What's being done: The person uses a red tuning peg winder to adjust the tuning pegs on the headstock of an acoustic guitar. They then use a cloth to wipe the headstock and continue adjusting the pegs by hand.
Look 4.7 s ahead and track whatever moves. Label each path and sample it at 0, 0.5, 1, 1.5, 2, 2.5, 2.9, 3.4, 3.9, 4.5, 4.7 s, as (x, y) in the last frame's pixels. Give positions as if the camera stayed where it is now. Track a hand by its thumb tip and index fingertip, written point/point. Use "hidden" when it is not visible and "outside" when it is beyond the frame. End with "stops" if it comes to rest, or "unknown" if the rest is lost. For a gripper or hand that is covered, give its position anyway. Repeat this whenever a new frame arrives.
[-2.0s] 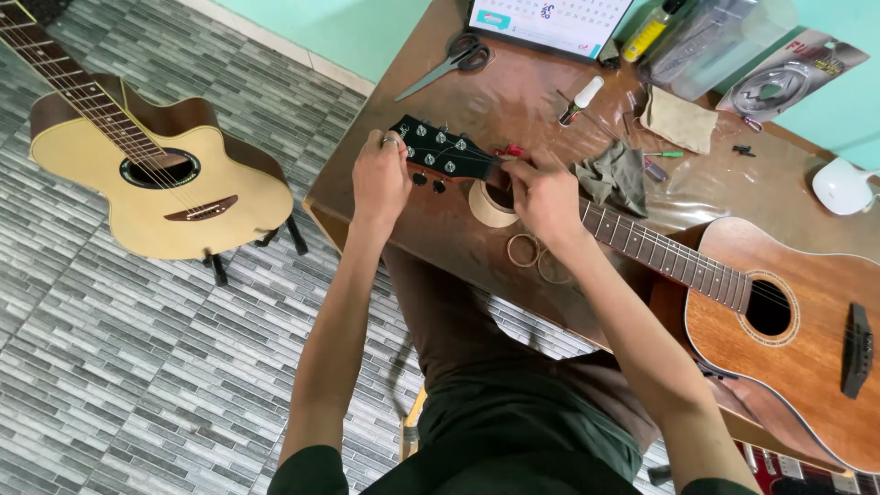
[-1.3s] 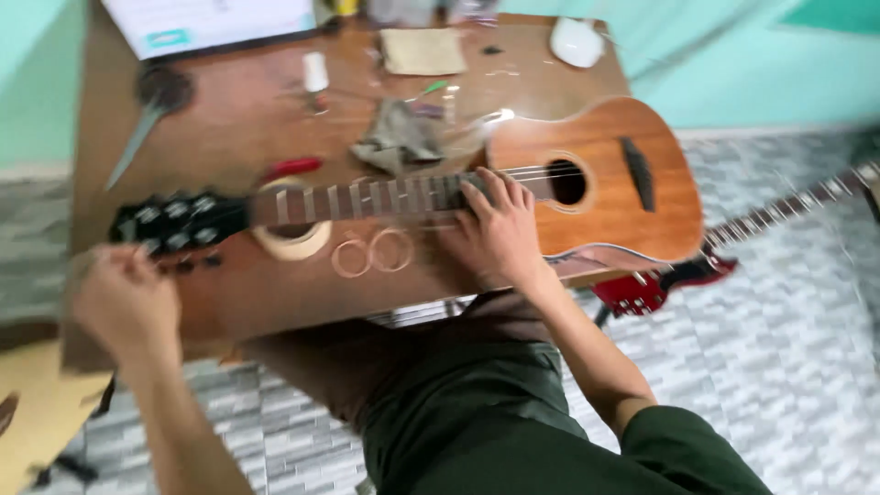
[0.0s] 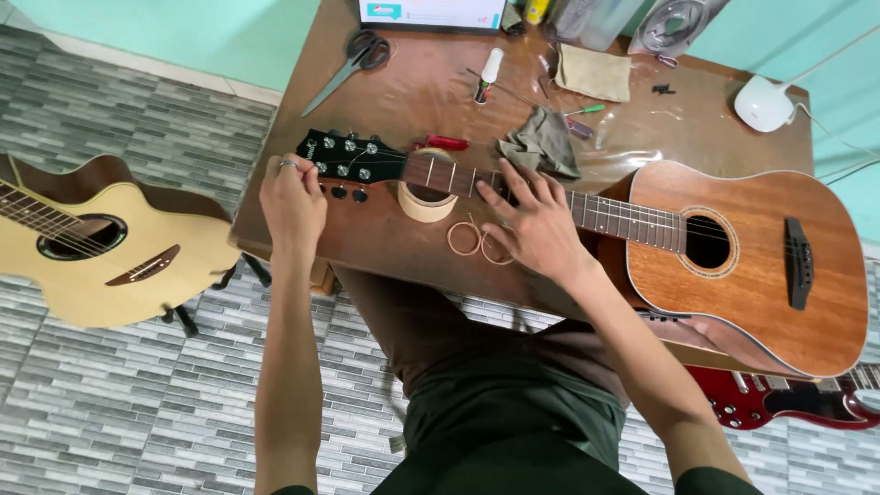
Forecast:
red tuning peg winder: (444, 143) (444, 143) (397, 121) (305, 78) (299, 217) (313, 204) (312, 201) (304, 207) (319, 197) stops
left hand: (311, 171)/(309, 175) (319, 176)/(311, 174) (462, 125)/(465, 120) (286, 86)/(284, 89) (288, 236)/(301, 237) (293, 204)/(313, 221) (297, 204)/(300, 211) (289, 207)/(292, 219) (324, 218)/(316, 221) (316, 202)/(306, 205) (315, 215)/(304, 221)
right hand: (483, 223)/(479, 185) (481, 204)/(456, 176) (495, 211)/(454, 176) (489, 204)/(455, 172) (475, 203)/(449, 177) stops

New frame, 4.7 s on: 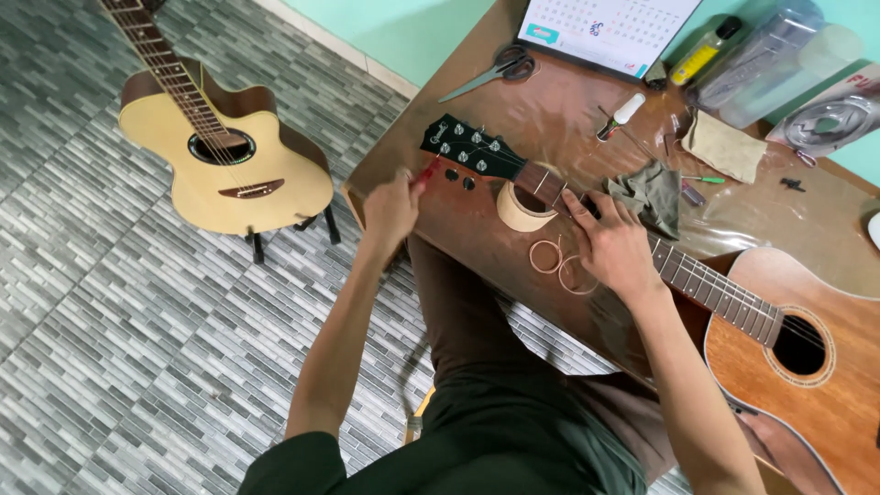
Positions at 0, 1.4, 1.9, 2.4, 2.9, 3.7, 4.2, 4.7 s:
red tuning peg winder: (425, 175) (422, 187) (419, 172) (436, 176) (435, 172) (426, 165) (424, 168) (357, 164)
left hand: (426, 188)/(412, 190) (415, 180)/(406, 178) (418, 172)/(413, 175) (455, 194)/(438, 186) (448, 189)/(434, 188) (424, 170)/(421, 172) (409, 162)/(406, 168) (412, 186)/(395, 184)

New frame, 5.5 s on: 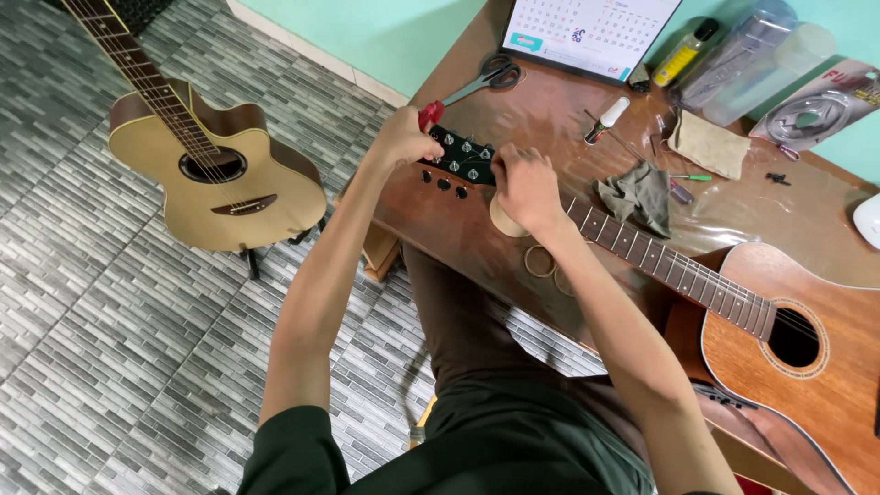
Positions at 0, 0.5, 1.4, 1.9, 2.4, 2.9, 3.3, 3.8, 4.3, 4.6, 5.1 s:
red tuning peg winder: (430, 114) (428, 117) (429, 119) (429, 119) (411, 117) (420, 194) (420, 179) (427, 182) (426, 180) (425, 181) (416, 177)
left hand: (440, 159)/(423, 145) (438, 155)/(425, 141) (435, 153)/(424, 147) (436, 154)/(426, 149) (435, 127)/(406, 151) (405, 182)/(411, 212) (406, 159)/(410, 193) (444, 194)/(432, 195) (437, 191)/(433, 197) (439, 191)/(442, 201) (399, 177)/(406, 188)
right hand: (495, 166)/(499, 168) (492, 167)/(491, 171) (530, 188)/(532, 184) (531, 180)/(533, 178) (530, 208)/(522, 186) stops

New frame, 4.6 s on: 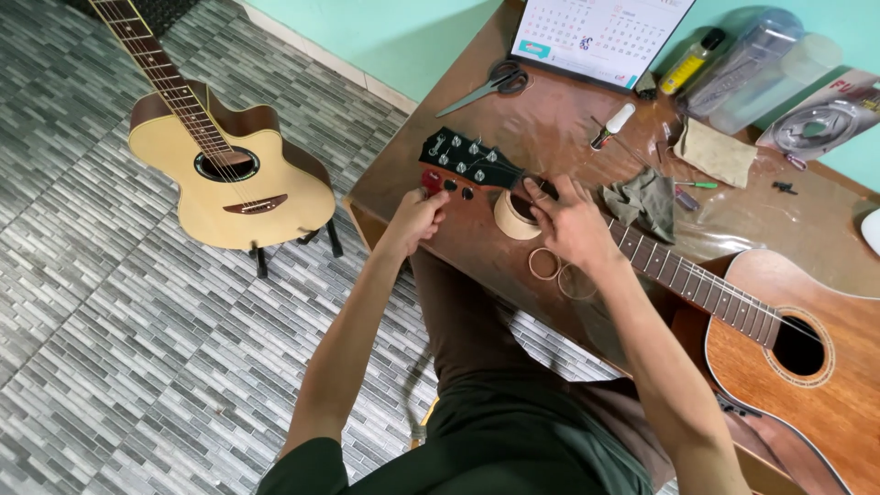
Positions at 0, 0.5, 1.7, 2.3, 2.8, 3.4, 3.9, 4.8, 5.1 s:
brown acoustic guitar with black headstock: (758, 323) (765, 323) (766, 325) (770, 329) (773, 330) (771, 329) (770, 331) (776, 332) (778, 334)
left hand: (446, 192)/(448, 203) (407, 178)/(413, 189) (437, 183)/(433, 193) (425, 177)/(417, 186) (420, 189)/(408, 205) (439, 213)/(428, 217) (436, 217)/(438, 208) (404, 184)/(402, 180) (429, 202)/(424, 194)

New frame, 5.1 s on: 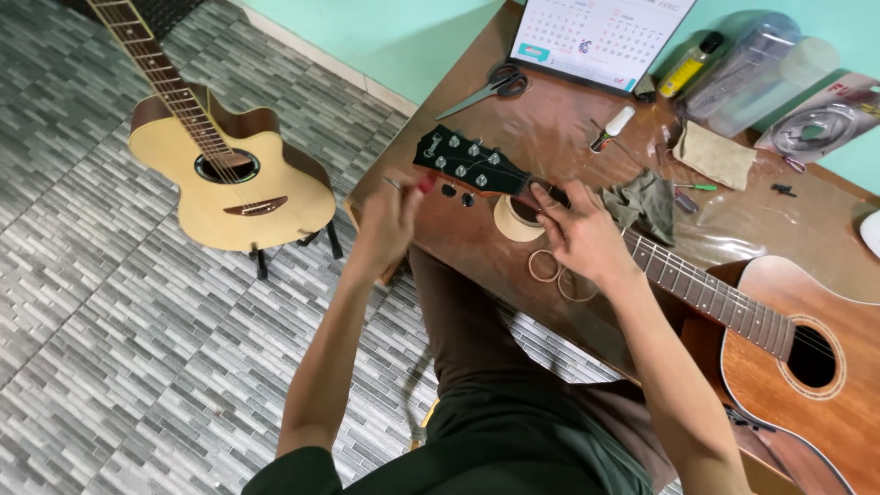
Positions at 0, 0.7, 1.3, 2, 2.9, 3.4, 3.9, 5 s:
red tuning peg winder: (425, 184) (428, 192) (418, 202) (412, 186) (408, 194) (414, 192) (417, 202) (369, 188)
left hand: (426, 204)/(421, 196) (433, 219)/(428, 215) (435, 204)/(428, 190) (407, 184)/(401, 183) (405, 200)/(394, 205) (403, 191)/(406, 198) (421, 217)/(407, 227) (400, 205)/(390, 220)

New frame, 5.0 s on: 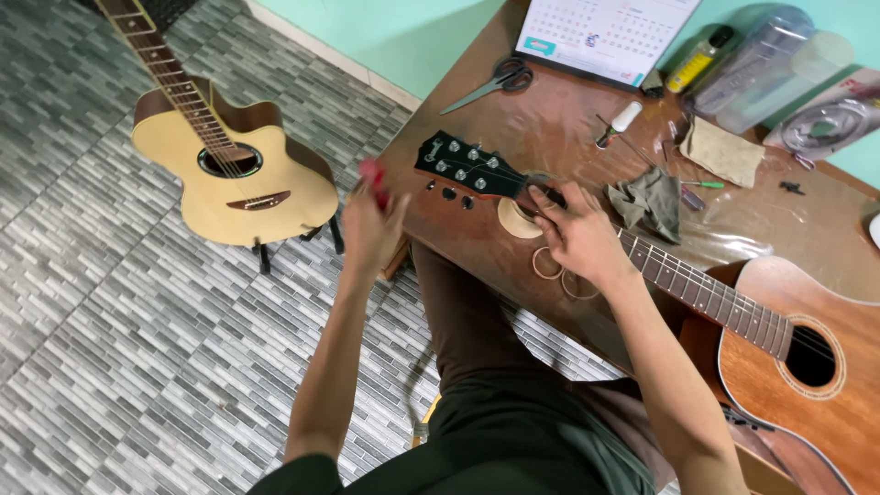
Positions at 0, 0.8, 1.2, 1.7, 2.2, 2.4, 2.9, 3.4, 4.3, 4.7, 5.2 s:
red tuning peg winder: (374, 182) (413, 131) (415, 132) (432, 122) (435, 126) (437, 127) (416, 135) (412, 192) (425, 188) (428, 191) (432, 194)
brown acoustic guitar with black headstock: (770, 331) (751, 323) (749, 322) (747, 321) (755, 325) (755, 325) (759, 331) (752, 325) stops
left hand: (404, 199)/(394, 214) (444, 158)/(422, 152) (445, 161)/(425, 152) (453, 173)/(432, 156) (456, 171)/(440, 152) (452, 160)/(436, 151) (438, 160)/(429, 151) (416, 194)/(408, 199) (412, 188)/(410, 189) (433, 193)/(423, 194) (432, 206)/(426, 196)
right hand: (538, 218)/(528, 195) (531, 218)/(523, 189) (463, 170)/(454, 163) (464, 165)/(454, 167) (470, 167)/(458, 162) (472, 169)/(461, 160) (489, 164)/(484, 158) (537, 199)/(536, 181) (542, 222)/(550, 190) stops

